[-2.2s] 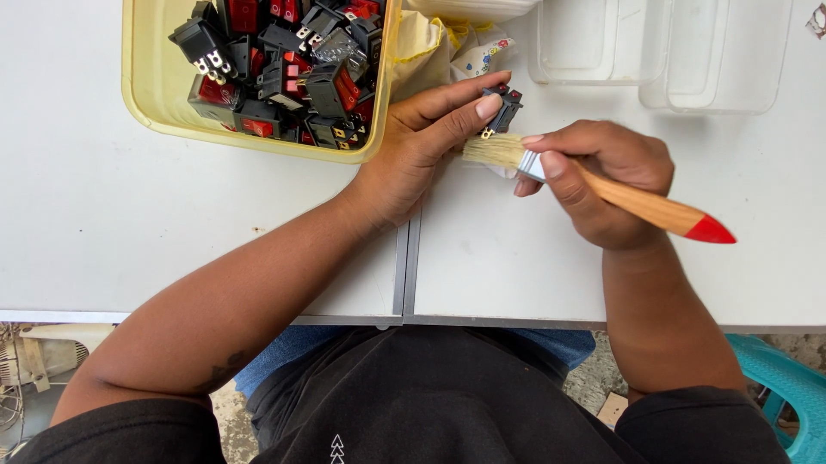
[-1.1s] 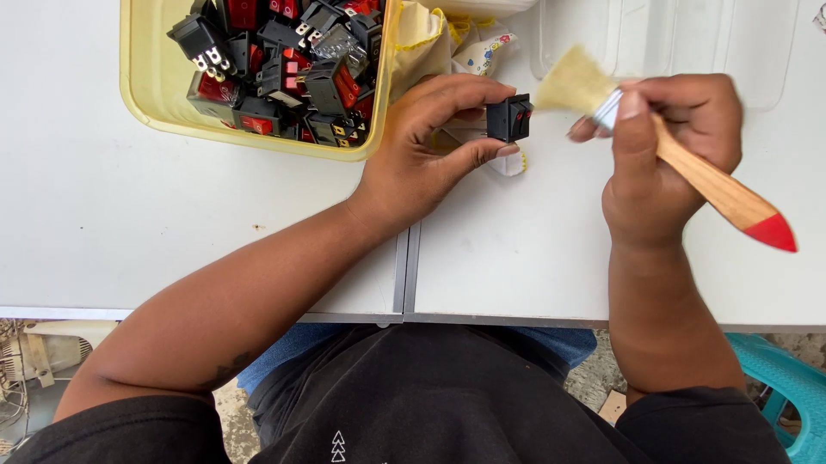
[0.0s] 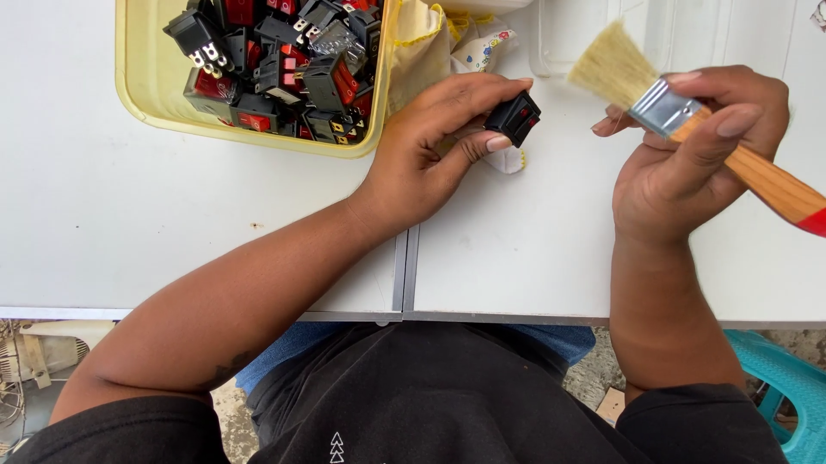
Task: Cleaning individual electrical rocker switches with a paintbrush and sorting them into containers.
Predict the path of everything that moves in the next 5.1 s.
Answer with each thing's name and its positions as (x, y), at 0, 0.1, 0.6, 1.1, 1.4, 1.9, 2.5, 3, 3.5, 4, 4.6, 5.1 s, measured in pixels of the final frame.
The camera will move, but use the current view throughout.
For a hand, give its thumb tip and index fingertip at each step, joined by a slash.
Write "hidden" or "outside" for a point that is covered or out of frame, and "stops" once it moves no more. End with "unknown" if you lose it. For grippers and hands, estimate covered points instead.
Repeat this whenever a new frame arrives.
wooden paintbrush with red tip: (710, 135) (684, 148) (690, 127) (674, 101) (713, 65) (671, 74) (688, 105) (689, 97) (695, 88) (686, 94) (675, 96) (673, 129)
black double rocker switch: (514, 117) (518, 133) (507, 127) (496, 97) (500, 105) (501, 109) (499, 105) (499, 105) (500, 107) (502, 110) (502, 112) (505, 131)
left hand: (505, 135)/(522, 85) (512, 149)/(528, 102) (508, 147)/(518, 102) (494, 118)/(489, 49) (496, 124)/(505, 76) (498, 128)/(511, 81) (498, 129)/(501, 74) (496, 128)/(501, 78) (498, 130)/(503, 80) (497, 131)/(506, 81) (502, 134)/(507, 84) (507, 157)/(512, 68)
right hand: (741, 115)/(689, 86) (664, 102)/(609, 165) (694, 91)/(644, 88) (608, 92)/(699, 55) (702, 68)/(717, 44) (623, 90)/(642, 43) (620, 103)/(651, 80) (623, 92)/(649, 72) (636, 89)/(662, 65) (624, 93)/(651, 73) (615, 102)/(640, 79) (617, 118)/(642, 101)

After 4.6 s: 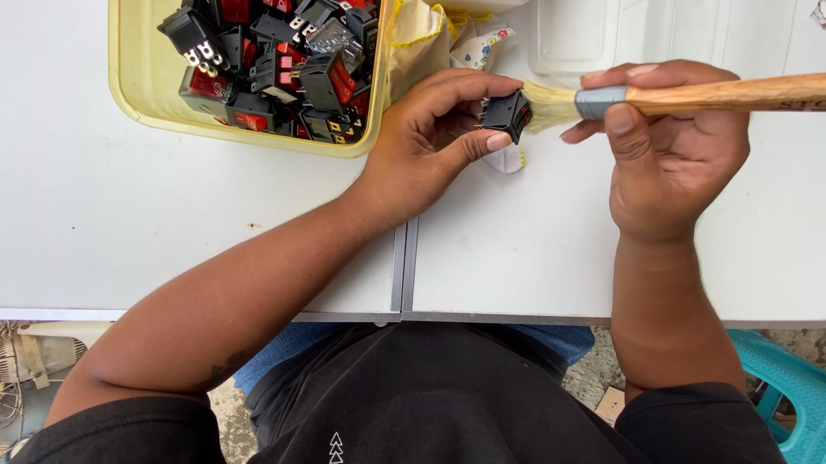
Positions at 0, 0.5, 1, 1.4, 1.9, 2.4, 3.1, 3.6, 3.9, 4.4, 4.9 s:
wooden paintbrush with red tip: (681, 99) (679, 133) (656, 155) (659, 131) (664, 140) (691, 123) (686, 119) (679, 110) (669, 129) (679, 106) (684, 103)
black double rocker switch: (506, 113) (508, 133) (506, 144) (500, 140) (499, 106) (503, 121) (508, 120) (492, 105) (498, 100) (491, 92) (494, 94)
left hand: (505, 137)/(511, 85) (510, 159)/(516, 69) (517, 172)/(521, 83) (513, 165)/(524, 86) (486, 103)/(499, 81) (484, 108)/(489, 98) (494, 120)/(495, 85) (500, 121)/(510, 74) (492, 120)/(497, 82) (481, 109)/(488, 78) (484, 112)/(492, 82)
right hand: (621, 105)/(646, 82) (622, 121)/(648, 104) (581, 163)/(592, 140) (587, 155)/(592, 128) (603, 159)/(621, 129) (642, 108)/(679, 93) (635, 102)/(666, 91) (628, 94)/(656, 81) (610, 111)/(636, 100) (632, 84)/(665, 75) (634, 78)/(669, 72)

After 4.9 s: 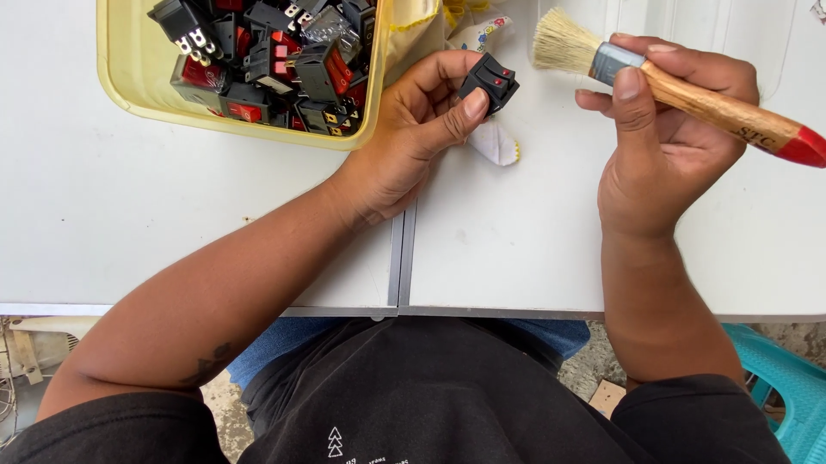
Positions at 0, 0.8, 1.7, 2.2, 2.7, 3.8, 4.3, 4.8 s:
wooden paintbrush with red tip: (680, 93) (686, 158) (662, 102) (596, 158) (583, 169) (569, 196) outside outside
black double rocker switch: (489, 84) (492, 133) (502, 90) (486, 123) (481, 189) (482, 151) outside outside
left hand: (478, 101)/(487, 71) (499, 147)/(506, 111) (481, 90)/(504, 69) (481, 65)/(477, 139) (499, 133)/(478, 195) (471, 71)/(483, 170) (484, 99)/(505, 164) (487, 105)/(504, 115)
right hand: (631, 67)/(666, 61) (636, 138)/(660, 124) (585, 118)/(598, 102) (521, 150)/(521, 124) (494, 194)/(504, 177) (489, 171)/(503, 128) (599, 19)/outside outside

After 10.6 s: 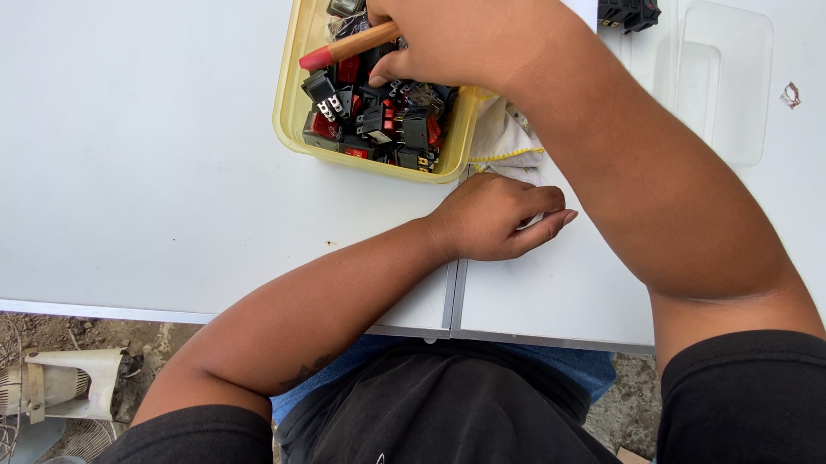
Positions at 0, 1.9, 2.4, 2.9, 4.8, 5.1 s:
wooden paintbrush with red tip: (374, 36) hidden hidden hidden (551, 73) (565, 56)
plastic-wrapped red rocker switch: hidden (436, 49) (436, 49) (436, 49) (457, 61) (495, 58)

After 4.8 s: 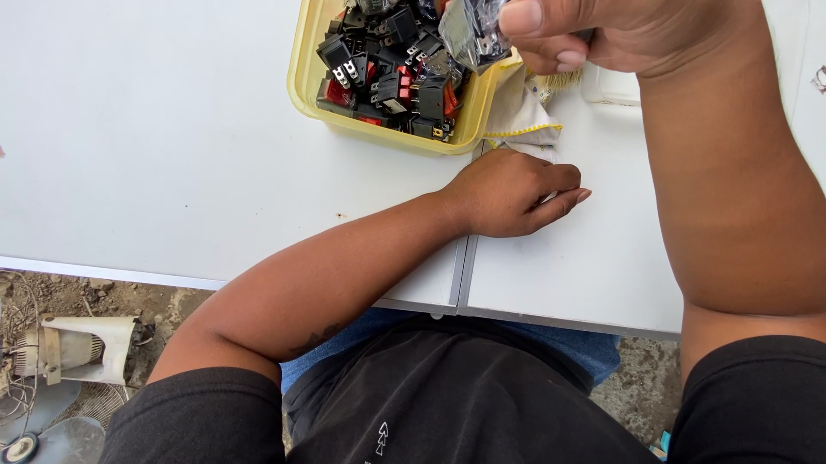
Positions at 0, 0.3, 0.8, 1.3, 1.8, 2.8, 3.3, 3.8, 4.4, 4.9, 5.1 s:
wooden paintbrush with red tip: (574, 45) (591, 26) (637, 23) (681, 103) (694, 126) (673, 137) (800, 128) (751, 151) (729, 173) (724, 165) (765, 135)
plastic-wrapped red rocker switch: (475, 31) (516, 27) (548, 63) (568, 110) (602, 124) (587, 124) (584, 109) (577, 106) (577, 106) (598, 128) (591, 118)
left hand: (579, 194)/(556, 199) (580, 196)/(556, 197) (582, 197)/(556, 201) (582, 185)/(557, 192) (575, 160)/(579, 123) (570, 140)/(574, 125) (561, 122)/(566, 104) (561, 116)/(564, 102) (558, 118)/(563, 103) (573, 145)/(575, 122) (571, 134)/(570, 114)
right hand: (501, 25)/(565, 45) outside/(527, 29) (610, 71)/(506, 39) (582, 136)/(588, 33) (605, 144)/(614, 95) (598, 143)/(607, 102) outside/(711, 98) (719, 145)/(675, 116) (673, 147)/(635, 156) (684, 139)/(648, 151) (755, 109)/(701, 112)

